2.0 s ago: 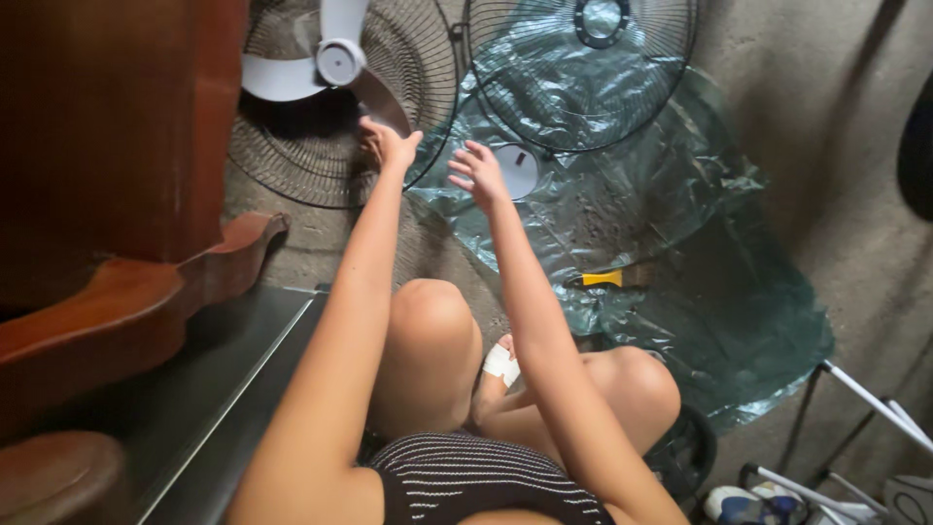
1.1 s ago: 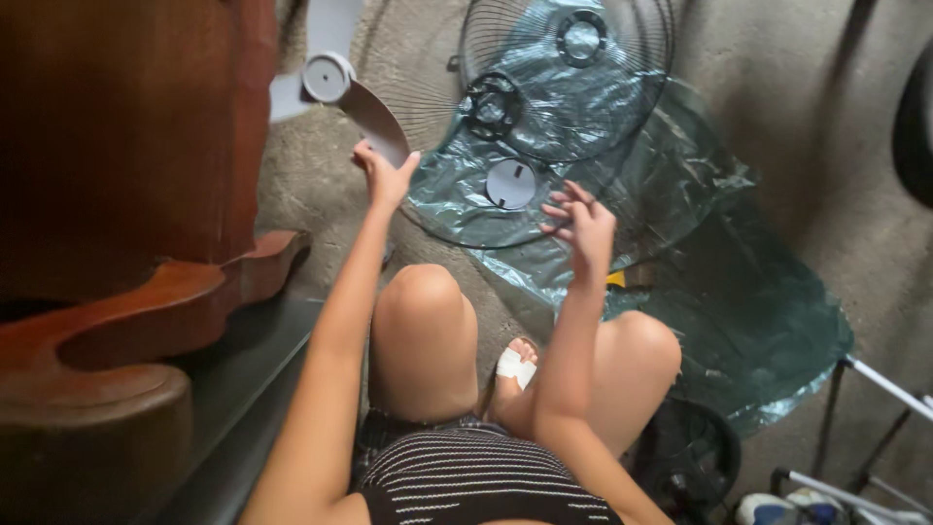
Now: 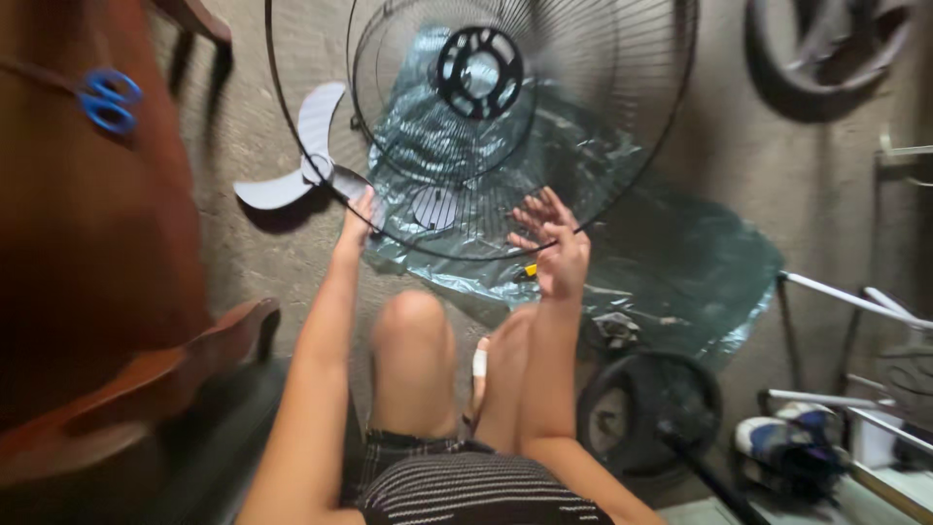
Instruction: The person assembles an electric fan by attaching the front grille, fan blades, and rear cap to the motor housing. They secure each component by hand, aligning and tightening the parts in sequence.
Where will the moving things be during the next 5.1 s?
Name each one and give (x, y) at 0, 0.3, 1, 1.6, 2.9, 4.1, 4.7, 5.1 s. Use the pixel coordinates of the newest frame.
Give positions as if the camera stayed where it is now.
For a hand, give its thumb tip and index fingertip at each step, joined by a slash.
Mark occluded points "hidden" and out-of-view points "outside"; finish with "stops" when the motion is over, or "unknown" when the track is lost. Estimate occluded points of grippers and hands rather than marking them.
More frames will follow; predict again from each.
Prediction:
black wire rear fan grille: (480, 73) (575, 82) outside outside outside outside outside outside
left hand: (373, 182)/(370, 196) (263, 122)/(369, 111) unknown
right hand: (551, 227)/(545, 192) (701, 313)/(680, 251) outside outside outside outside outside outside

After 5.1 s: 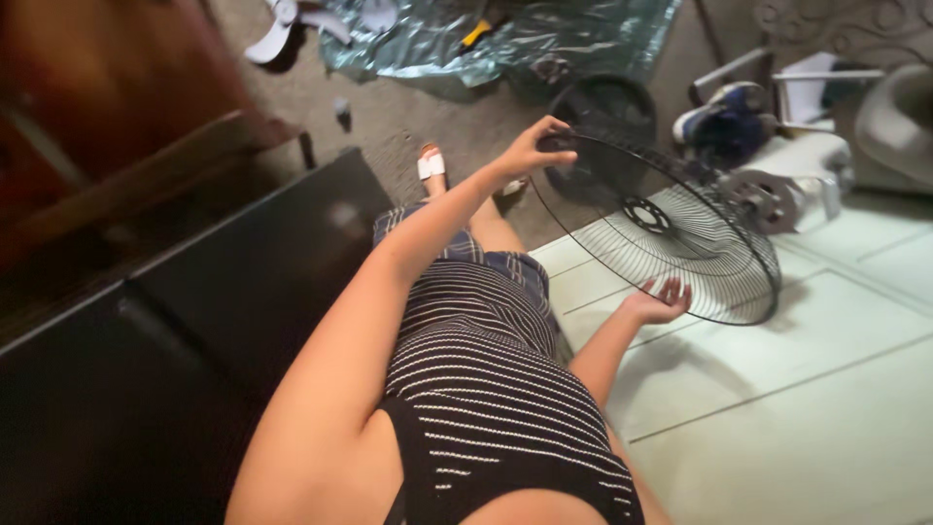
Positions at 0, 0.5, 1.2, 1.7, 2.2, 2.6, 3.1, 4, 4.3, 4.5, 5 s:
black wire rear fan grille: (652, 222) (523, 121) (436, 79) (394, 11) (380, 4) (392, 6) (398, 18) (578, 218) (661, 292) (682, 298) (687, 277)
grey plastic ring lock nut: hidden hidden hidden hidden (341, 110) (340, 109) (307, 52) (665, 169) (728, 230) (729, 231) (743, 210)
small grey blade cap: (343, 111) (343, 111) (343, 111) (342, 108) (367, 103) (378, 104) stops
left hand: (572, 157)/(570, 132) (409, 98)/(404, 96) (405, 108)/(400, 73) (360, 113)/(334, 114) (377, 108)/(357, 99) (346, 108)/(340, 96) (324, 44)/(293, 43) (644, 189)/(668, 145) (712, 245)/(720, 202) (716, 243)/(715, 202) (734, 223)/(715, 184)
right hand: (695, 296)/(699, 288) (551, 150)/(550, 153) (420, 77)/(418, 67) (421, 19)/(416, 0) (403, 21)/(397, 3) (418, 29)/(410, 3) (426, 7)/(413, 1) (590, 229)/(577, 207) (659, 294)/(650, 272) (686, 305)/(674, 281) (701, 289)/(687, 267)

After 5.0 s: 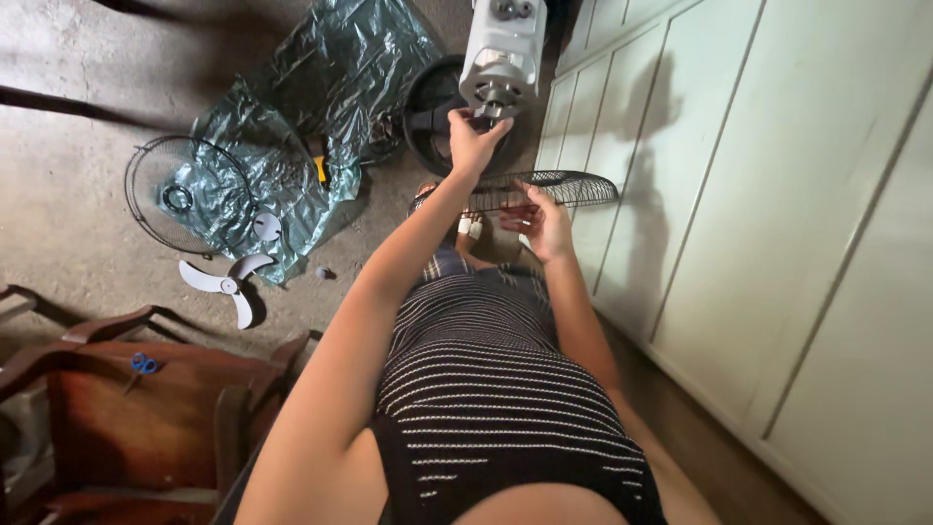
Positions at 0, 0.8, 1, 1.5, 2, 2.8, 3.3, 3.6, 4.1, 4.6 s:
black wire rear fan grille: (522, 191) (519, 171) (521, 167) (528, 164) (524, 168) (446, 177) (431, 173) (431, 170) (436, 168) (452, 175)
grey plastic ring lock nut: (488, 115) (494, 101) (491, 98) (495, 95) (495, 91) (495, 91) (502, 93) (501, 90) (496, 109) (505, 135)
left hand: (509, 119)/(470, 111) (511, 109)/(472, 108) (497, 103)/(485, 120) (478, 92)/(489, 109) (494, 157)/(480, 134) (442, 177)/(456, 153) (446, 175)/(464, 149) (436, 154)/(460, 137) (418, 122)/(447, 107) (430, 138)/(463, 126)
right hand: (536, 190)/(518, 183) (536, 171)/(518, 165) (537, 171)/(517, 164) (542, 166)/(521, 161) (539, 168)/(517, 163) (517, 108)/(536, 114) (504, 95)/(524, 107) (502, 92)/(519, 99) (506, 101)/(516, 109) (514, 136)/(522, 134)

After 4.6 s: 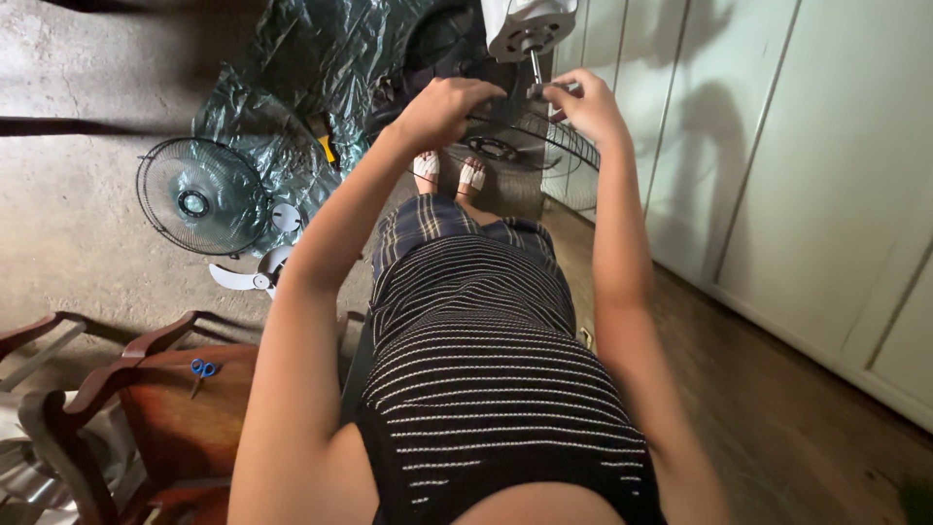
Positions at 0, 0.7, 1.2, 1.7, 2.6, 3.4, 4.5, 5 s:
black wire rear fan grille: (493, 146) (540, 133) (553, 98) (542, 91) (528, 83) (525, 94) (544, 42) (534, 40)
grey plastic ring lock nut: (542, 92) (702, 96) (588, 139) (562, 118) (548, 120) (553, 135) (563, 89) (556, 88)
left hand: (463, 109)/(499, 90) (476, 91)/(505, 63) (459, 62)/(476, 24) (430, 63)/(436, 38) (383, 47)/(399, 31) (392, 53)/(404, 36) (410, 30)/(417, 4) (414, 29)/outside
right hand: (548, 91)/(554, 87) (740, 81)/(709, 80) (610, 105)/(586, 118) (547, 109)/(568, 101) (540, 111)/(549, 93) (539, 127)/(547, 109) (552, 85)/(557, 50) (540, 84)/(545, 56)

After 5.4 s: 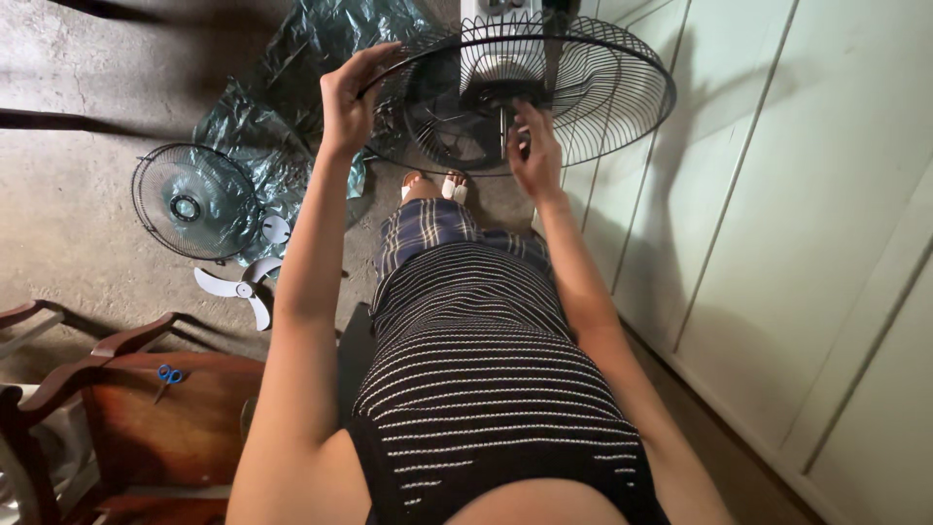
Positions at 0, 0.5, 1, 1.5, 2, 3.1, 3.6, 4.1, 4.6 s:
black wire rear fan grille: (510, 93) (511, 86) (513, 82) (520, 75) (515, 77) (516, 68) (524, 99) (521, 87) (509, 116)
grey plastic ring lock nut: (522, 140) (521, 128) (521, 133) (534, 173) (516, 153) (514, 139) (514, 124) (511, 102) (510, 127)
left hand: (387, 80)/(394, 46) (397, 76)/(374, 16) (469, 39)/outside (481, 38)/outside (476, 35)/outside (485, 42)/(510, 3) (411, 120)/(394, 7) (406, 132)/(410, 123) (393, 119)/(397, 114)
right hand: (513, 129)/(519, 101) (515, 116)/(525, 83) (518, 115)/(525, 82) (572, 152)/(536, 136) (547, 121)/(527, 128) (487, 135)/(509, 125) (501, 124)/(511, 120) (504, 106)/(514, 105) (491, 113)/(523, 116)

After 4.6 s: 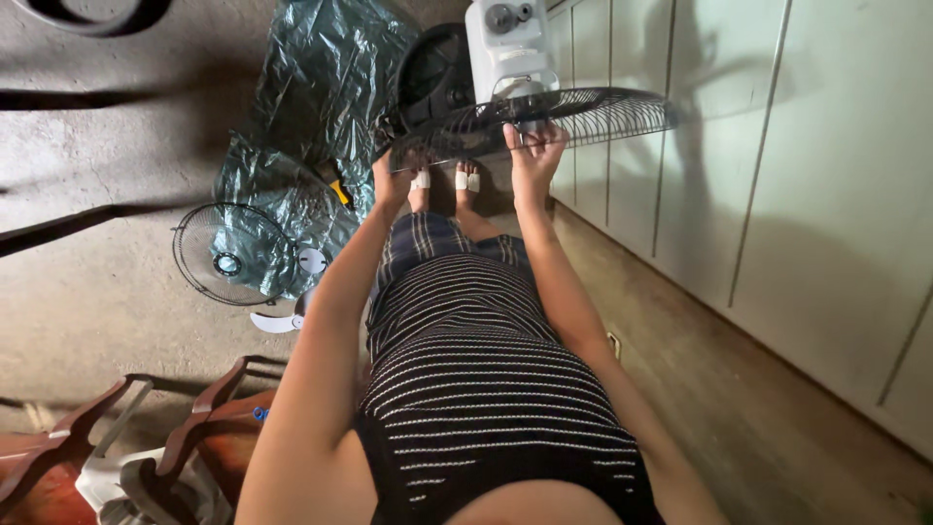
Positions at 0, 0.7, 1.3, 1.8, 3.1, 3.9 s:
black wire rear fan grille: (525, 121) (532, 105) (520, 104) (525, 104) stops
grey plastic ring lock nut: (531, 134) (519, 134) (509, 143) (517, 147) (520, 121) (523, 119)
right hand: (509, 127)/(540, 120) (496, 141)/(536, 121) (497, 150)/(521, 127) (501, 152)/(526, 126) (497, 122)/(541, 110) (497, 125)/(540, 112)

